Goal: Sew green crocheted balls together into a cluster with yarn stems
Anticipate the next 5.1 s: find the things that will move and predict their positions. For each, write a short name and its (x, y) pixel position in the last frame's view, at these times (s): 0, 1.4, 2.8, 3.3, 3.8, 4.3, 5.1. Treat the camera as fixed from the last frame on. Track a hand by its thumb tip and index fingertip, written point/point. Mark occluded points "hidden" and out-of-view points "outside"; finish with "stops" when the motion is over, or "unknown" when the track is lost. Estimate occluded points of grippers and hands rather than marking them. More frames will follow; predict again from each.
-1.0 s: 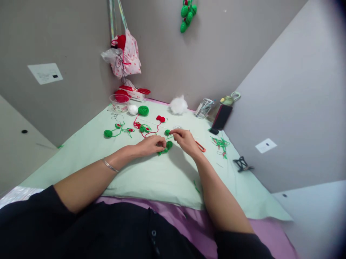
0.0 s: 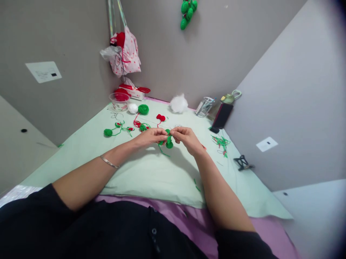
metal yarn needle: (170, 132) (174, 126) (170, 130) (169, 130) (167, 129) (169, 131) (167, 134)
left hand: (171, 138)/(167, 139) (169, 137)/(170, 133) (168, 137)/(169, 132) (168, 137)/(168, 133) (167, 130)/(168, 130) (169, 139)/(167, 137) (167, 133)/(164, 133)
right hand: (170, 132)/(171, 137) (175, 127)/(175, 127) (171, 131)/(171, 130) (169, 131)/(169, 131) (170, 131)/(166, 131) (172, 133)/(164, 128) (166, 134)/(168, 140)

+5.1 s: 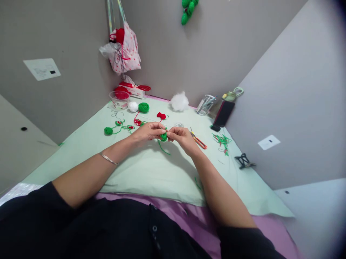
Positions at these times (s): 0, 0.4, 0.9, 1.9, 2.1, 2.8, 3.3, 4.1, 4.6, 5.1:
green crocheted ball cluster: (164, 136) (164, 143) (164, 144) (165, 136) (162, 134) (160, 135) (160, 132) (162, 132) (163, 134) (163, 137)
metal yarn needle: (167, 132) (165, 129) (171, 129) (182, 116) (178, 118) (170, 126) (166, 128) stops
left hand: (168, 131)/(164, 131) (170, 136)/(169, 138) (170, 136)/(168, 142) (166, 132)/(166, 127) (166, 129)/(166, 125) (165, 130)/(166, 124) (162, 128)/(167, 122) (165, 127)/(168, 121) (167, 131)/(168, 125) (170, 135)/(170, 132)
right hand: (166, 132)/(169, 138) (168, 130)/(163, 128) (173, 127)/(173, 127) (182, 122)/(182, 118) (179, 122)/(178, 121) (172, 127)/(171, 127) (169, 130)/(166, 130) stops

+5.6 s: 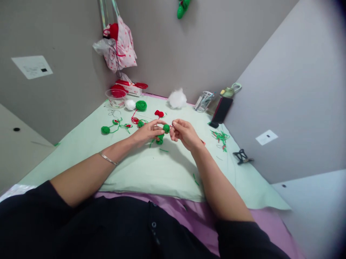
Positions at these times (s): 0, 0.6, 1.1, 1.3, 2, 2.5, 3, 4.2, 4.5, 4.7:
green crocheted ball cluster: (163, 134) (165, 140) (162, 135) (162, 135) (163, 134) (161, 130) (161, 131) (155, 126) (161, 131) (159, 129)
metal yarn needle: (172, 125) (175, 122) (187, 117) (186, 117) (190, 114) (167, 127) (166, 130) (165, 128) (164, 128) (168, 126)
left hand: (167, 132)/(167, 127) (169, 135)/(172, 135) (169, 134)/(166, 129) (169, 135)/(166, 128) (166, 126)/(166, 124) (164, 127)/(164, 122) (164, 126)/(163, 122) (158, 118)/(157, 117) (164, 121)/(163, 120) (162, 120)/(161, 120)
right hand: (174, 120)/(176, 125) (175, 120)/(176, 124) (186, 112)/(188, 119) (186, 112)/(189, 119) (191, 111)/(192, 114) (165, 129)/(168, 133) (164, 134)/(167, 135) (165, 130)/(165, 131) (164, 129)/(165, 129) (168, 127)/(167, 129)

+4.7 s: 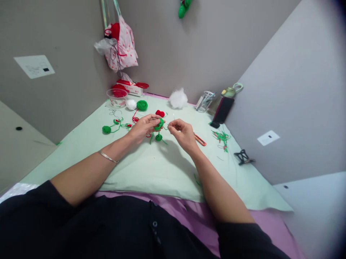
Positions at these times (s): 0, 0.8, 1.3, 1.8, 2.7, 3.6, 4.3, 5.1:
green crocheted ball cluster: (159, 129) (164, 128) (163, 130) (163, 132) (163, 134) (163, 134) (161, 133) (157, 129)
left hand: (163, 120)/(161, 119) (164, 125)/(162, 124) (163, 124)/(162, 124) (163, 128)/(161, 128) (163, 129)/(162, 129) (162, 131)/(160, 127) (164, 123)/(166, 127) (159, 117)/(159, 120)

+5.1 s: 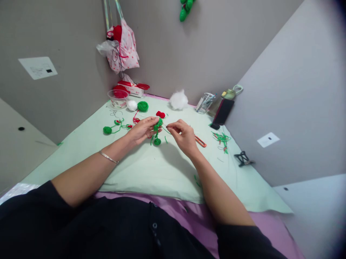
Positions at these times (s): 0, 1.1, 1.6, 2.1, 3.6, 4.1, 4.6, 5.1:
green crocheted ball cluster: (158, 130) (161, 130) (162, 130) (161, 129) (161, 137) (161, 132) stops
metal yarn needle: (165, 129) (166, 128) (167, 127) (167, 126) (186, 117) (170, 125) (168, 128) (167, 127)
left hand: (160, 118)/(160, 121) (163, 121)/(165, 119) (164, 123)/(166, 120) (163, 122)/(164, 119) (167, 131)/(167, 129) (164, 123)/(167, 122) (164, 123)/(167, 122) (165, 125)/(165, 120)
right hand: (169, 128)/(166, 130) (169, 129)/(168, 130) (169, 128)/(168, 129) (170, 128)/(166, 127) (186, 114)/(187, 117) (172, 125)/(169, 126) (172, 130)/(167, 131) (169, 129)/(167, 128)

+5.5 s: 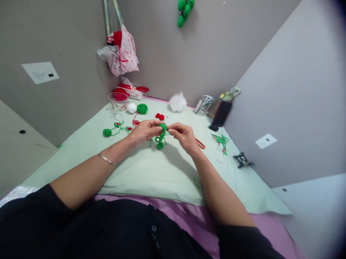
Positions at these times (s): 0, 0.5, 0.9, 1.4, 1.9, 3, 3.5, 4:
green crocheted ball cluster: (162, 135) (162, 135) (159, 141) (161, 144) (160, 137) stops
metal yarn needle: (167, 129) (167, 130) (165, 131) (173, 131) (181, 116) (167, 130) stops
left hand: (165, 128)/(165, 125) (166, 128)/(165, 125) (168, 135)/(166, 132) (169, 140)/(169, 139) (166, 131)/(166, 129) (164, 128)/(164, 123) (164, 129)/(163, 124) (164, 132)/(161, 127)
right hand: (168, 131)/(167, 130) (168, 131)/(168, 132) (167, 132)/(166, 133) (174, 122)/(176, 126) (181, 118)/(183, 120) (171, 132)/(167, 134) (171, 133)/(167, 135) (167, 134)/(165, 135)

